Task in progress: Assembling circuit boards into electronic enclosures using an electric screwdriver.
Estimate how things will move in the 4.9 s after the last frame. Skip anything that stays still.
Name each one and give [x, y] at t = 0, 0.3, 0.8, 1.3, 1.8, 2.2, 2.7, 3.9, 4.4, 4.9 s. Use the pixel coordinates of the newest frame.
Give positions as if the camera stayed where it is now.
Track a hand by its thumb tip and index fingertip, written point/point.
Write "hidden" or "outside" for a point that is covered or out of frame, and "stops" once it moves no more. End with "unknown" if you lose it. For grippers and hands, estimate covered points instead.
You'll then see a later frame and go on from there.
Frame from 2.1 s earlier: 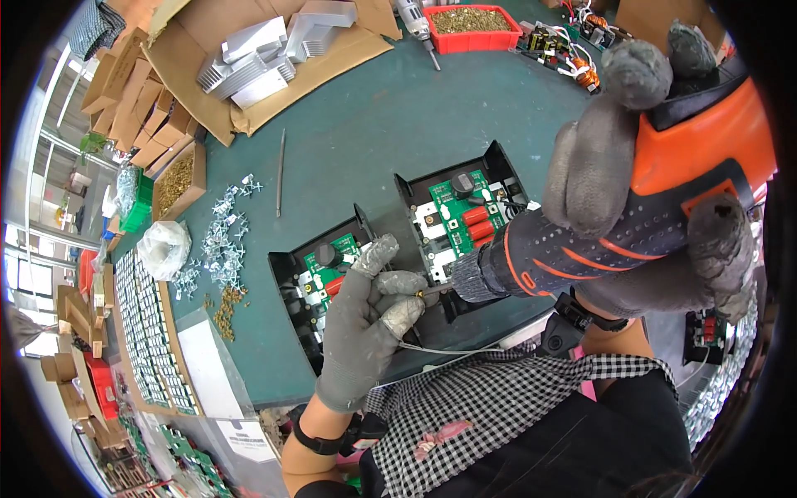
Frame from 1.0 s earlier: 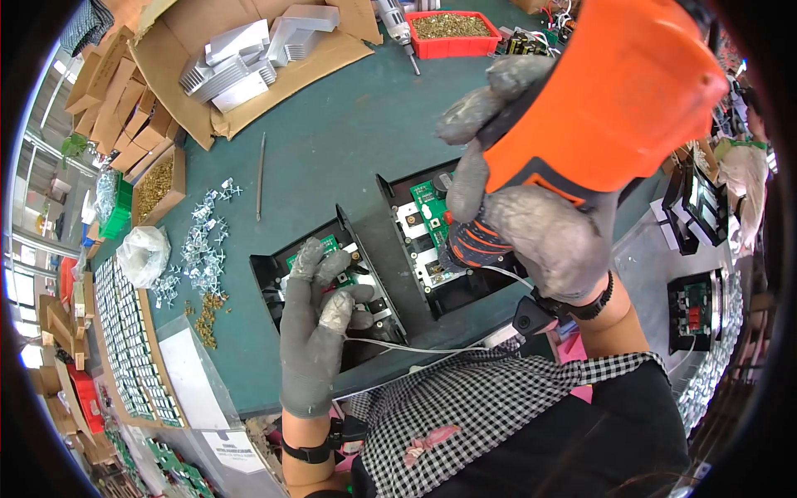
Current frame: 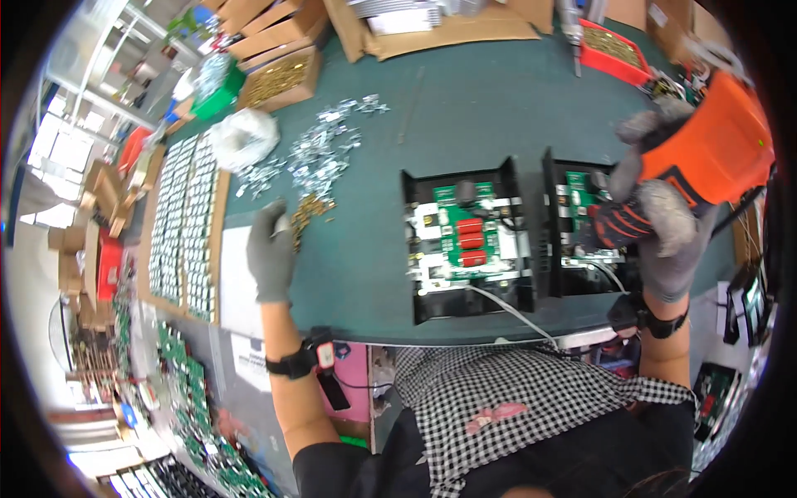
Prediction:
orange and black electric screwdriver: [679, 174] [683, 170] [703, 186] [698, 222] [670, 186] [660, 161] [644, 167] [669, 206] [634, 172] [516, 142]
black enclosure with green circuit board: [468, 243] [468, 243] [468, 243] [468, 243] [468, 243] [473, 228] [467, 231] [465, 229] [465, 229] [445, 239]
left hand: [281, 218]/[283, 203] [336, 217]/[329, 209] [311, 207]/[300, 202] [477, 267]/[484, 208] [482, 263]/[489, 213] [471, 270]/[481, 242] [469, 264]/[476, 238] [453, 284]/[437, 238] [455, 287]/[425, 232] [466, 317]/[414, 241]
right hand: [650, 189]/[652, 106] [669, 178]/[662, 106] [714, 212]/[708, 139] [656, 232]/[631, 180] [633, 247]/[615, 189] [602, 211]/[596, 150] [540, 227]/[550, 146] [666, 234]/[647, 191] [646, 217]/[608, 165] [426, 207]/[412, 103]

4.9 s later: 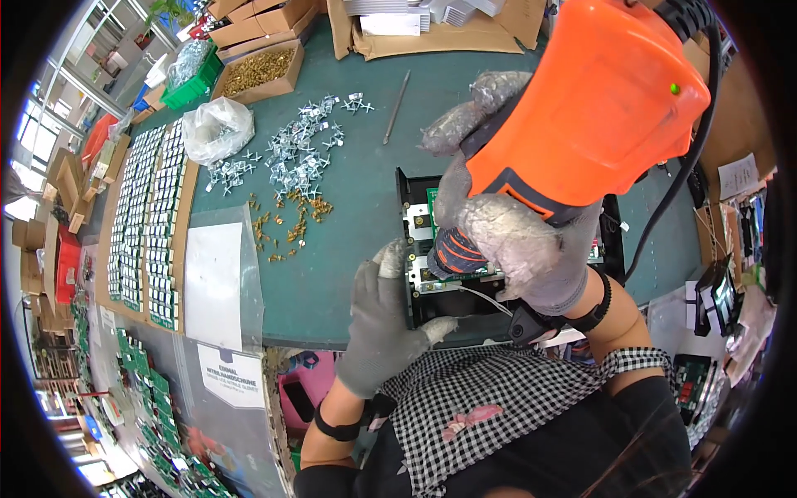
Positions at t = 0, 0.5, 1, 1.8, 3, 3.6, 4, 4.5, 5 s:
orange and black electric screwdriver: [554, 149] [503, 135] [487, 138] [647, 174] [693, 195] [673, 172] [681, 179] [695, 195] [721, 213]
black enclosure with green circuit board: [430, 243] [420, 281] [415, 291] [453, 237] [506, 241] stops
black enclosure with green circuit board: [604, 243] [604, 243] [604, 243] [604, 243] [609, 227] [593, 245] [535, 267] [550, 245] [567, 232]
left hand: [451, 320]/[399, 245] [441, 293]/[400, 253] [435, 295]/[397, 263] [433, 282]/[393, 254] [545, 287]/[541, 213] [557, 215]/[573, 190] [524, 227]/[538, 206] [513, 228]/[533, 219] [544, 232]/[573, 226]
right hand: [474, 203]/[446, 102] [395, 235]/[416, 91] [377, 236]/[383, 121] [662, 197]/[595, 115] [691, 201]/[659, 131] [629, 193]/[642, 144] [612, 208]/[661, 140] [632, 215]/[650, 159] [683, 208]/[696, 180]

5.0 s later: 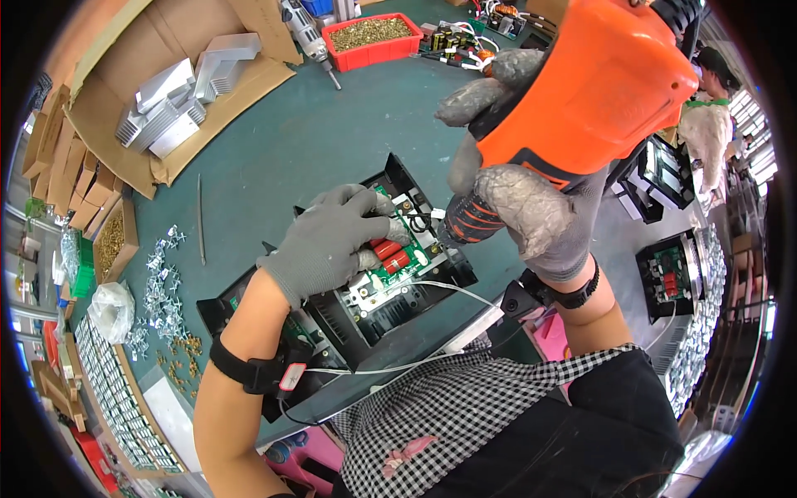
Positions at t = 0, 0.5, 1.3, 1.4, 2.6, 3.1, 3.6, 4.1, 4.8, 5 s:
orange and black electric screwdriver: [567, 124] [528, 147] [409, 171] [401, 171] [283, 226] [318, 159] [339, 159] [339, 168] [559, 105] [555, 106]
black enclosure with green circuit board: [389, 253] [385, 252] [336, 303] [336, 303] [336, 303] [382, 284] [383, 303] [385, 308] [385, 247] [387, 248]
left hand: [373, 261]/[401, 236] [353, 224]/[377, 190] [196, 259]/[192, 204] [194, 260]/[189, 199] [467, 416]/[303, 165] [341, 235]/[354, 194] [372, 236]/[382, 193] [375, 242]/[379, 195] [380, 258]/[375, 193] [379, 260]/[374, 193]
right hand: [469, 175]/[478, 106] [456, 212]/[410, 136] [324, 248]/[310, 173] [321, 248]/[309, 170] [253, 280]/[238, 156] [263, 254]/[247, 168] [264, 271]/[251, 146] [265, 283]/[254, 180] [471, 162]/[484, 81] [462, 165]/[475, 87]

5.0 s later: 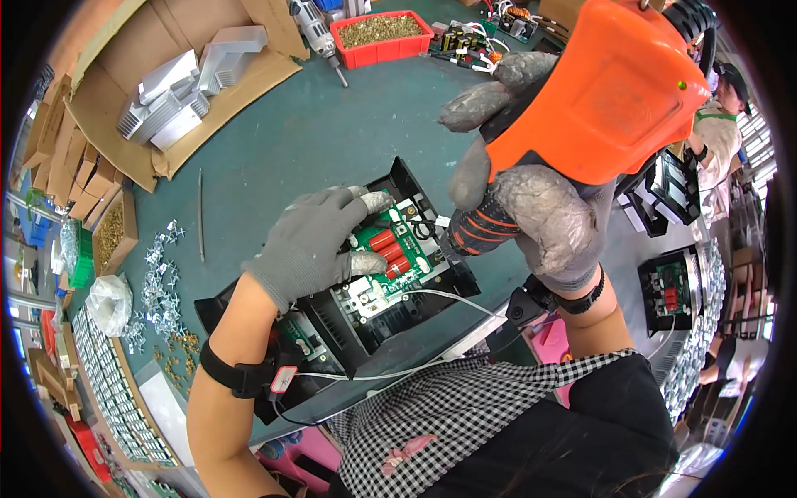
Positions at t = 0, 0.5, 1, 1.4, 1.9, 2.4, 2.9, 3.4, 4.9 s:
orange and black electric screwdriver: [575, 124] [576, 136] [547, 86] [489, 55] [493, 53] [515, 67] [435, 70] [345, 88] [177, 193]
black enclosure with green circuit board: [294, 336] [294, 336] [294, 336] [294, 336] [294, 336] [294, 336] [294, 336] [294, 336] [225, 354]
black enclosure with green circuit board: [389, 253] [388, 254] [394, 252] [389, 256] [389, 258] [389, 254] [385, 256] [385, 253] [304, 318]
left hand: [381, 266]/[378, 197] [383, 265]/[380, 198] [403, 336]/[367, 263] [405, 362]/[364, 301] [392, 362]/[374, 309] [395, 363]/[375, 312] [393, 348]/[374, 300] [397, 346]/[377, 297] [305, 396]/[264, 360]
right hand: [473, 182]/[491, 98] [511, 179]/[488, 106] [514, 94]/[479, 22] [466, 60]/[438, 7] [473, 54]/outside [522, 48]/[472, 21] [447, 147]/[398, 52] [404, 65]/[296, 72] [172, 223]/[157, 155]

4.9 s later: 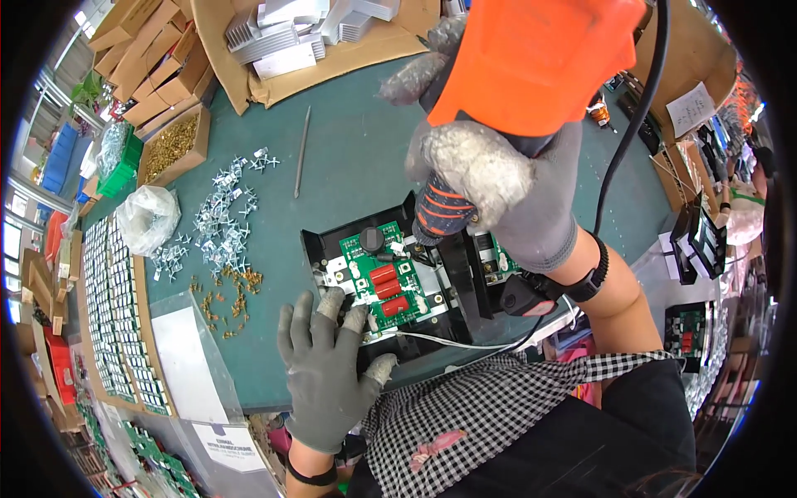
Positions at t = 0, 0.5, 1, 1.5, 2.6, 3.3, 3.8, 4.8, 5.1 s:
orange and black electric screwdriver: [504, 93] [508, 93] [520, 118] [496, 77] [276, 114] [607, 67] [640, 98] [555, 52] [555, 52]
black enclosure with green circuit board: [384, 286] [384, 287] [384, 285] [385, 284] [389, 296] [384, 267] [372, 244] stops
left hand: [389, 360]/[357, 313] [383, 357]/[360, 311] [378, 358]/[361, 311] [368, 344]/[361, 309] [369, 342]/[367, 306] [385, 359]/[312, 299] [363, 311]/[284, 249] [371, 323]/[286, 253] [372, 325]/[292, 256]
right hand: [504, 113]/[460, 47] [474, 127]/[459, 61] [461, 170]/[468, 85] [360, 149]/[385, 56] [226, 211]/[245, 117] [585, 47]/[584, 24] [645, 94]/[651, 76] [412, 208]/[418, 188] [372, 169]/[380, 161]

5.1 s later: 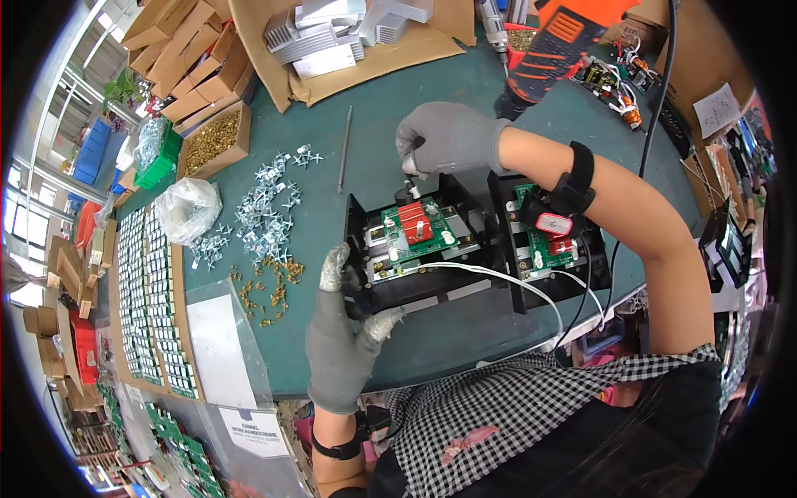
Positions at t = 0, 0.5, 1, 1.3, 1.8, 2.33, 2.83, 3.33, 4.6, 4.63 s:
black enclosure with green circuit board: [413, 237] [416, 237] [408, 237] [409, 238] [403, 238] [397, 239] [395, 240] [399, 261] [626, 342] [638, 347]
black enclosure with green circuit board: [548, 239] [548, 239] [548, 239] [562, 215] [573, 205] [570, 201] [567, 201] [551, 233] [692, 333] [694, 331]
left hand: [409, 315]/[336, 248] [404, 312]/[331, 241] [391, 299]/[326, 241] [389, 301]/[327, 239] [384, 306]/[312, 243] [378, 314]/[301, 249] [377, 318]/[302, 252] [394, 357]/[327, 278] [629, 293]/[661, 280] [645, 304]/[670, 294]
right hand: [412, 168]/[419, 160] [436, 165]/[438, 148] [606, 266]/[610, 216] [595, 235]/[599, 201] [593, 197]/[602, 164] [595, 208]/[595, 166] [596, 203]/[594, 165] [588, 224]/[576, 191] [697, 328]/[701, 319] [698, 328]/[702, 318]

